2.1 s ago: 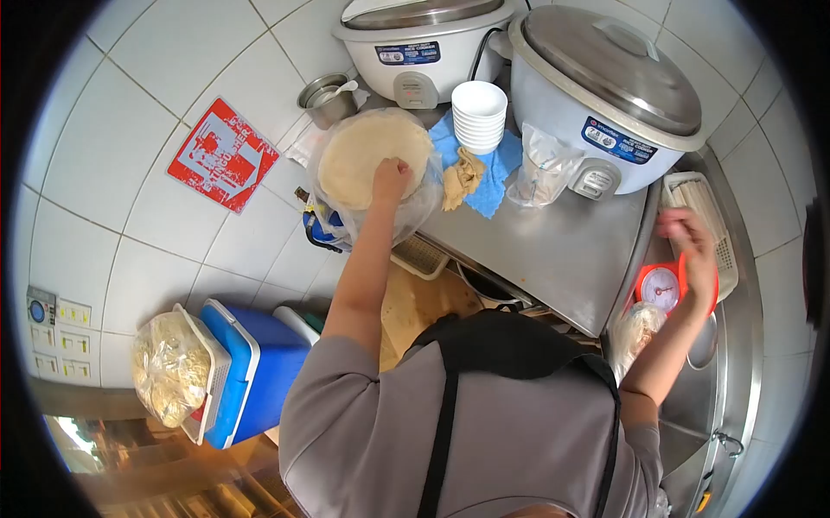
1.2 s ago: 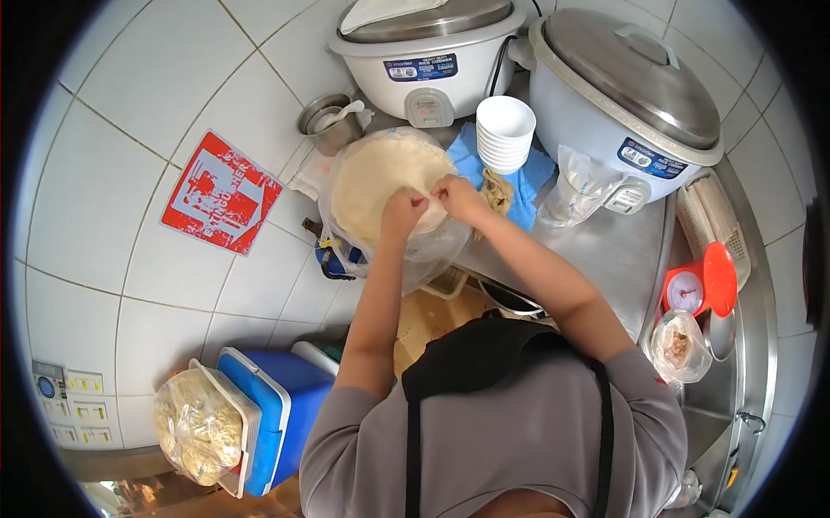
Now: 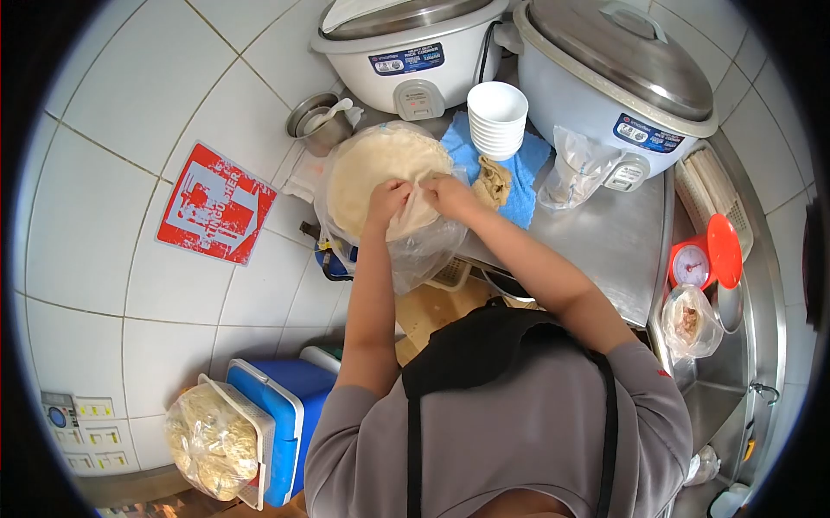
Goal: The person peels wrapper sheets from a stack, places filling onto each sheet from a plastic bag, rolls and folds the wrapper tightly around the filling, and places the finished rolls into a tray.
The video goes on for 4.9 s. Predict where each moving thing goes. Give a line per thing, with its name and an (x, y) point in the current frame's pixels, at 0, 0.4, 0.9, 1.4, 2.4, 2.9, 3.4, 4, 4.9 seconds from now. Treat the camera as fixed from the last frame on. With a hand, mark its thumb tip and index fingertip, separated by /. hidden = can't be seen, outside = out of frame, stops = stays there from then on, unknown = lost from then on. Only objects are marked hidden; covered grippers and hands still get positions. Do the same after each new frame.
thin round wrapper sheet: (383, 177) (384, 177) (382, 176) (386, 179) (388, 176) (376, 176) (288, 118) (568, 235) (617, 259)
left hand: (411, 185)/(412, 188) (406, 183)/(408, 183) (405, 192)/(402, 190) (404, 200)/(401, 201) (391, 201)/(397, 196) (352, 151)/(354, 145) (252, 74)/(258, 65) (568, 122)/(580, 107) (569, 253)/(577, 242)
right hand: (429, 193)/(423, 189) (423, 196)/(425, 180) (413, 202)/(421, 159) (416, 202)/(425, 157) (406, 207)/(401, 206) (408, 218)/(406, 215) (410, 205)/(400, 186) (585, 196)/(582, 186) (640, 268)/(640, 268)

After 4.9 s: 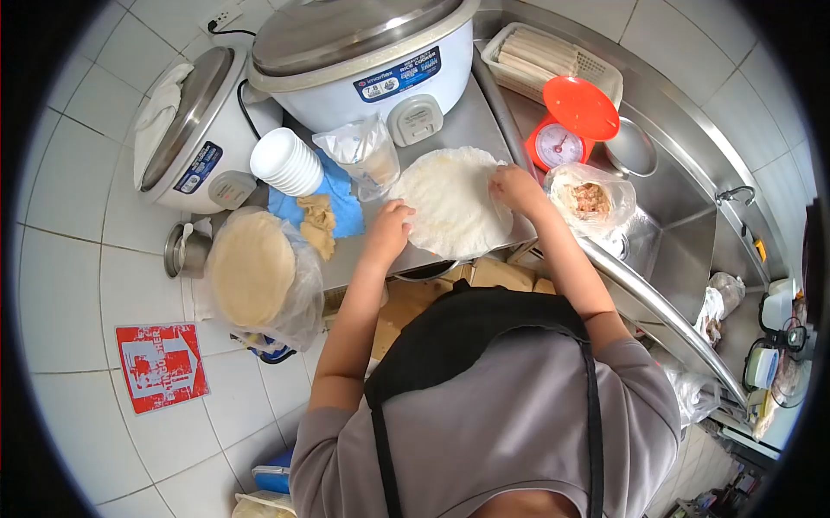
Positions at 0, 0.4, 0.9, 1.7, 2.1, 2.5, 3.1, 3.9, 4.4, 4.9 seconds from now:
thin round wrapper sheet: (453, 202) (453, 202) (453, 203) (462, 180) (692, 206) hidden hidden hidden hidden hidden
thin round wrapper sheet: (252, 268) (252, 268) (252, 268) (252, 268) (252, 268) (252, 268) (252, 268) (240, 273) (238, 266) (224, 273)
left hand: (411, 227)/(412, 212) (411, 224)/(402, 212) (403, 220)/(385, 210) (392, 191)/(378, 173) (364, 185)/(360, 172) (244, 241)/(239, 232) (275, 260)/(270, 262) (252, 264)/(256, 265) (218, 261)/(221, 260) (182, 272)/(186, 267)
right hand: (495, 188)/(497, 188) (500, 195)/(499, 190) (503, 186)/(511, 177) (542, 149)/(541, 144) (710, 195)/(712, 185) (632, 241)/(634, 230) (626, 111)/(617, 100) (285, 270)/(270, 271) (269, 277)/(262, 276) (274, 272)/(257, 257)

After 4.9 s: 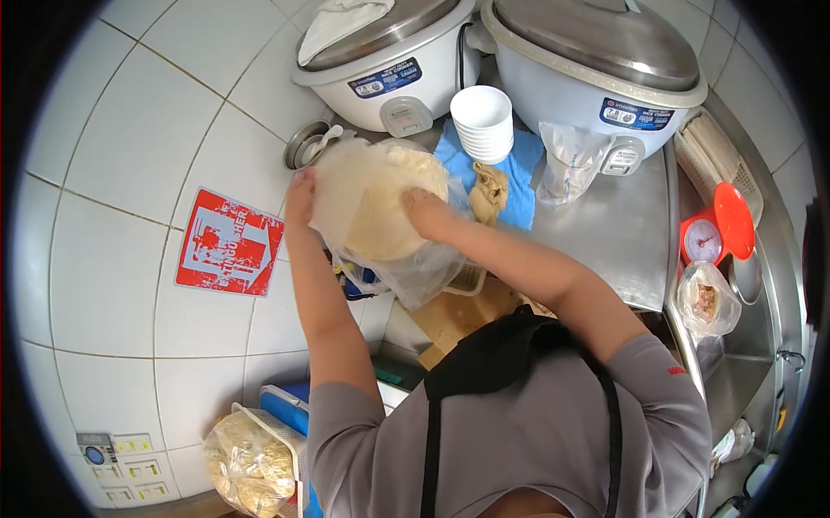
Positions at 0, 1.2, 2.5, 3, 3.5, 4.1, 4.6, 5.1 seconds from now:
thin round wrapper sheet: (353, 192) (592, 208) (621, 243) stops
left hand: (310, 169)/(316, 167) (583, 155)/(585, 155) (668, 271)/(668, 255) (704, 276)/(703, 274) (724, 289)/(723, 290) (720, 279)/(722, 282) (711, 265)/(715, 272) (710, 271)/(714, 277)
right hand: (418, 218)/(407, 195) (636, 208)/(626, 185) (708, 301)/(709, 296) (701, 306)/(713, 291) (718, 310)/(723, 296) (726, 316)/(725, 307) (705, 309)/(718, 291) (699, 303)/(709, 286)

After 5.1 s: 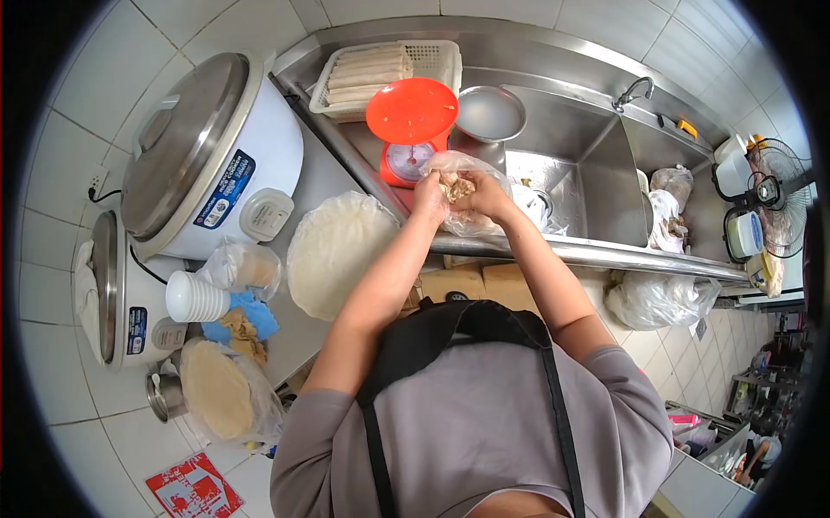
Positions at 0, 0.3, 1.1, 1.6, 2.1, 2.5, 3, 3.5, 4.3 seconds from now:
lump of meat filling: (458, 189) (474, 187) (416, 95) (413, 107) stops
left hand: (440, 169)/(450, 167) (436, 166)/(437, 163) (442, 214)/(452, 193) (425, 217)/(435, 199) (408, 220)/(416, 206) (406, 224)/(402, 205) (429, 220)/(420, 196) (358, 230)/(348, 208) (299, 269)/(293, 254)
right hand: (452, 208)/(453, 179) (468, 183)/(462, 172) (418, 99)/(404, 86) (408, 101)/(399, 85) (411, 106)/(411, 98) (454, 197)/(449, 189) (460, 213)/(456, 203) (428, 104)/(431, 98) (409, 78)/(405, 73)

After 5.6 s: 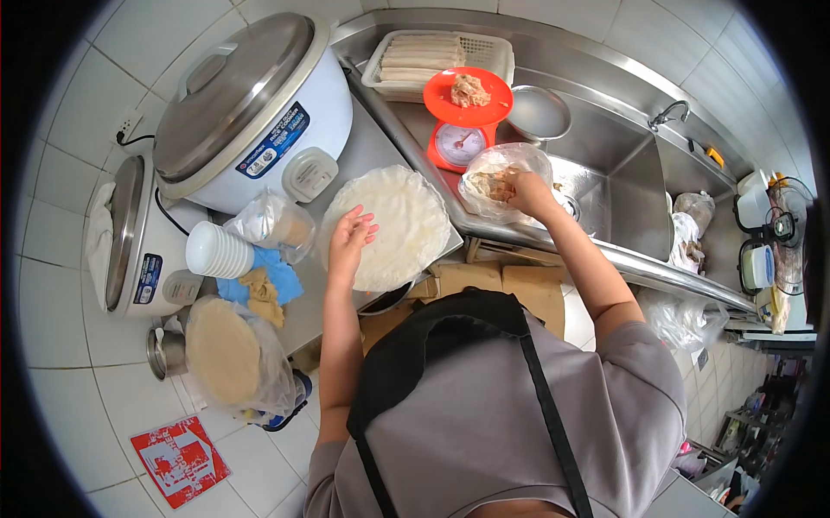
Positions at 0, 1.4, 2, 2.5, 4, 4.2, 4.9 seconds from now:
lump of meat filling: (469, 91) (469, 91) (469, 91) (469, 91) (469, 91) (469, 94) (384, 193)
left hand: (365, 221)/(362, 207) (344, 235)/(341, 221) (339, 235)/(335, 220) (332, 238)/(330, 225) (332, 241)/(330, 229) (345, 247)/(339, 235) (340, 271)/(325, 260)
right hand: (511, 197)/(510, 190) (500, 195)/(502, 187) (469, 74)/(465, 69) (478, 67)/(469, 65) (460, 63)/(454, 58) (457, 95)/(454, 79) (398, 210)/(369, 194)

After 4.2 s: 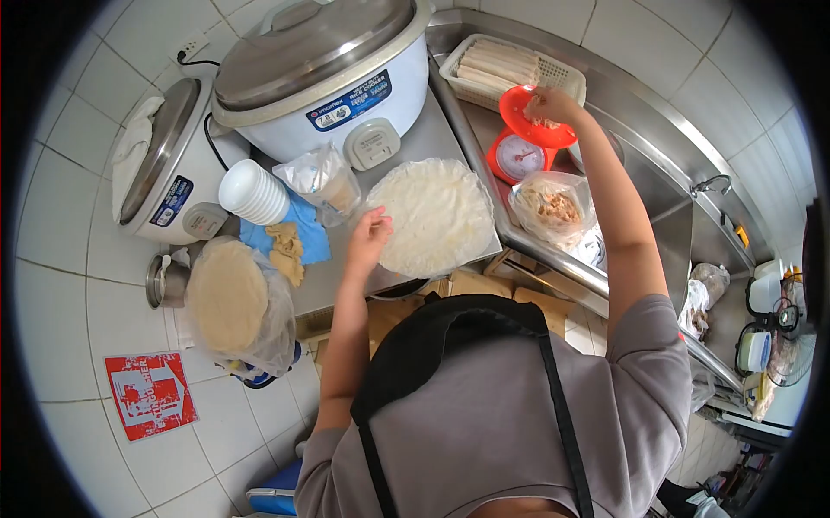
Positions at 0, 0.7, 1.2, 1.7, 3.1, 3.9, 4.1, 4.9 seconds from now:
lump of meat filling: (542, 114) (447, 182) (430, 214) (440, 211) (430, 210) (436, 205) (436, 209) (425, 218)
left hand: (389, 224)/(385, 211) (376, 246)/(364, 231) (370, 238)/(362, 241) (437, 214)/(434, 206) (433, 221)/(427, 203) (429, 212)/(427, 197) (433, 213)/(431, 206) (427, 227)/(421, 205)
right hand: (532, 111)/(531, 96) (456, 202)/(432, 179) (437, 214)/(424, 207) (448, 207)/(436, 197) (445, 216)/(437, 202) (444, 209)/(435, 199) (444, 211)/(433, 201) (440, 216)/(428, 206)

